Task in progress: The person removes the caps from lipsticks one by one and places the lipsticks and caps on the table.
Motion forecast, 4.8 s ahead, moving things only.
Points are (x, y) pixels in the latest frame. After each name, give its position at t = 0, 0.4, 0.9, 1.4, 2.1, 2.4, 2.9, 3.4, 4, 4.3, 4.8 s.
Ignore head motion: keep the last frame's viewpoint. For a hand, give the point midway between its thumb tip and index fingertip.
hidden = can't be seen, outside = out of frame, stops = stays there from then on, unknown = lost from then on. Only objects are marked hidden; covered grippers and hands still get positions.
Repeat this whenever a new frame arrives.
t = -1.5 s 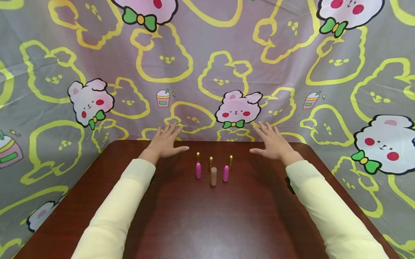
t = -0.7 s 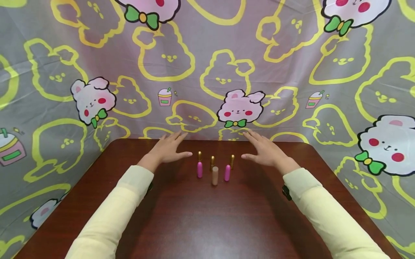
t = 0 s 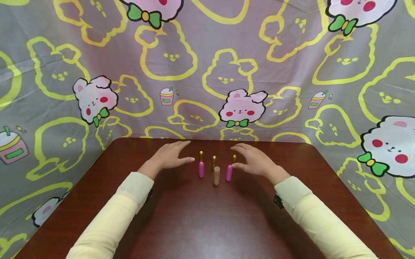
pink lipstick body: (228, 176) (228, 176) (228, 176) (228, 177) (228, 165) (229, 156) (228, 146) (226, 140) (221, 138) stops
pink lipstick cap: (230, 168) (230, 168) (230, 168) (229, 168) (235, 158) (239, 151) (240, 142) (239, 138) (235, 135) stops
left hand: (191, 151) (192, 156) (193, 164) (196, 171) (200, 169) (202, 163) (207, 151) (212, 145) (217, 141) (218, 139) (220, 138)
right hand: (232, 159) (229, 168) (228, 172) (228, 171) (234, 161) (236, 153) (237, 143) (237, 138) (232, 136) stops

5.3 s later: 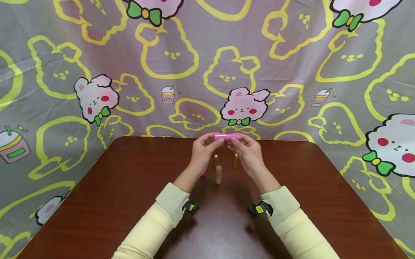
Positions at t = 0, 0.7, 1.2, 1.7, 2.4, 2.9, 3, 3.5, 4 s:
pink lipstick body: (220, 137) (219, 137) (219, 137) (218, 138) (218, 138) (208, 134) (207, 134) (197, 134) (188, 134)
pink lipstick cap: (234, 136) (233, 136) (233, 136) (232, 137) (232, 137) (245, 135) (246, 135) (255, 134) (264, 134)
left hand: (222, 137) (221, 137) (220, 138) (219, 139) (218, 138) (204, 136) (203, 135) (194, 135) (185, 135)
right hand: (232, 137) (231, 137) (230, 137) (230, 137) (231, 137) (244, 135) (245, 135) (254, 134) (263, 133)

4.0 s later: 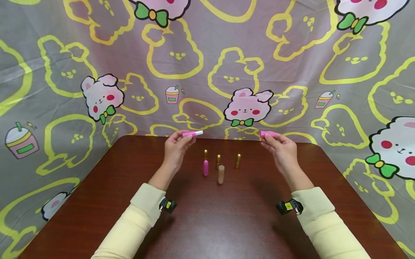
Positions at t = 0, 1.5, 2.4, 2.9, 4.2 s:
pink lipstick body: (192, 134) (165, 136) (155, 139) (149, 142) (141, 154)
pink lipstick cap: (268, 135) (296, 138) (303, 148) (310, 153) (321, 169)
left hand: (189, 134) (164, 135) (156, 140) (149, 142) (139, 153)
right hand: (266, 134) (293, 137) (301, 149) (308, 156) (322, 174)

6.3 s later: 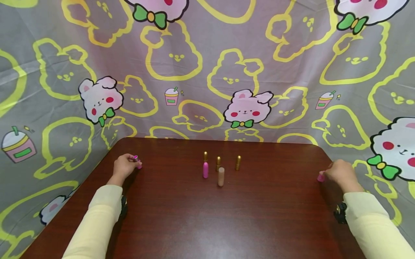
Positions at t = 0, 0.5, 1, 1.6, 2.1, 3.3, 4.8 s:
gold lipstick body: (238, 165) (238, 165) (238, 165) (238, 165) (238, 166) (242, 162) (244, 139)
gold lipstick cap: (239, 158) (239, 158) (239, 158) (239, 158) (239, 158) (246, 154) (254, 136)
left hand: (137, 163) (136, 163) (136, 164) (137, 164) (137, 163) (137, 164) (148, 139)
right hand: (325, 176) (299, 161) (258, 157) (242, 161) (239, 161) (246, 157) (253, 138)

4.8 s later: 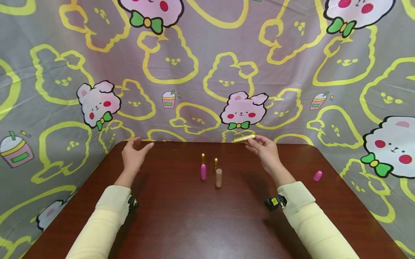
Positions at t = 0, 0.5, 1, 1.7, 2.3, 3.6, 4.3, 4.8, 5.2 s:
gold lipstick body: (241, 140) (239, 136) (235, 133) (229, 133) (224, 133) (220, 133) (208, 133) (196, 134) (188, 136)
gold lipstick cap: (250, 137) (250, 135) (246, 133) (241, 132) (236, 133) (238, 133) (252, 133) (262, 134) (272, 135)
left hand: (146, 141) (167, 134) (189, 134) (213, 136) (220, 136) (217, 135) (204, 135) (193, 136) (185, 138)
right hand: (249, 138) (248, 136) (245, 134) (240, 134) (234, 134) (237, 134) (251, 134) (262, 135) (271, 136)

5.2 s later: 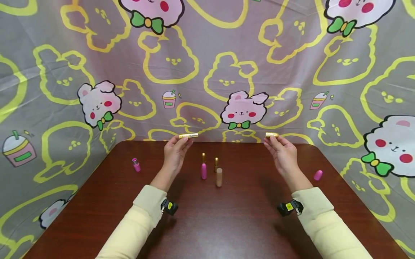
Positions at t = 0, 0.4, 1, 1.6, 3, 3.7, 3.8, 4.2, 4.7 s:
gold lipstick body: (189, 135) (181, 137) (162, 142) (146, 145) (121, 161) (124, 167) stops
gold lipstick cap: (272, 135) (283, 137) (295, 148) (299, 160) (302, 168) stops
left hand: (185, 138) (177, 138) (162, 142) (145, 147) (120, 160) (122, 168) (123, 168) stops
right hand: (271, 135) (281, 137) (296, 149) (298, 164) (305, 174) stops

